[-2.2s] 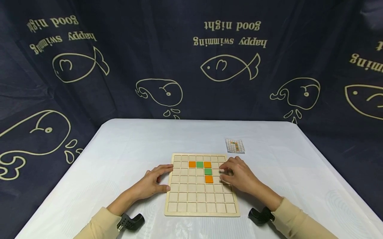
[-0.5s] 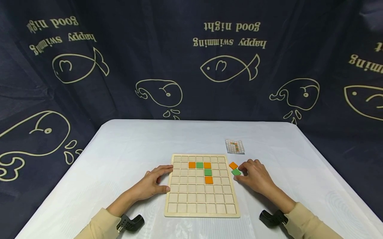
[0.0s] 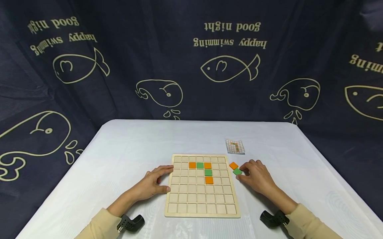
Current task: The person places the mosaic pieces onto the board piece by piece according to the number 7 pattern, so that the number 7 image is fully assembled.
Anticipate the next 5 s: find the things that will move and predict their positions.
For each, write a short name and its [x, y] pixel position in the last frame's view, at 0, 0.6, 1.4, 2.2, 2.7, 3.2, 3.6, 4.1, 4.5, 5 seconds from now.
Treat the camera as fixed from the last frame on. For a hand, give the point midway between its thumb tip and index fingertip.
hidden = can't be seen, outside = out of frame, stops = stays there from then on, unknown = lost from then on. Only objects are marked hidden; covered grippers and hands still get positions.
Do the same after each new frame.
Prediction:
green square mosaic tile: [238, 172] [238, 171] [235, 171] [227, 173] [220, 177] [213, 183] [211, 186] stops
right hand: [240, 175] [243, 174] [239, 173] [230, 176] [223, 180] [217, 185] [214, 188] [213, 189] stops

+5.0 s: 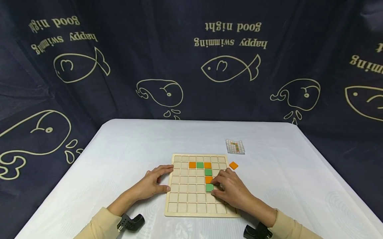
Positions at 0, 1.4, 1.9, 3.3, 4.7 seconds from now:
right hand: [212, 191] [225, 173] [231, 168] [234, 167] [238, 169]

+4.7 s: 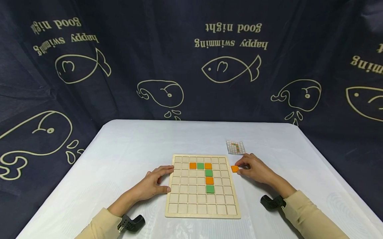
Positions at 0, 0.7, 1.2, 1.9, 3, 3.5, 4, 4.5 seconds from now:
orange square mosaic tile: [235, 169] [232, 170] [226, 174] [218, 184] [211, 197] stops
right hand: [238, 170] [235, 172] [229, 176] [220, 186] [214, 200] stops

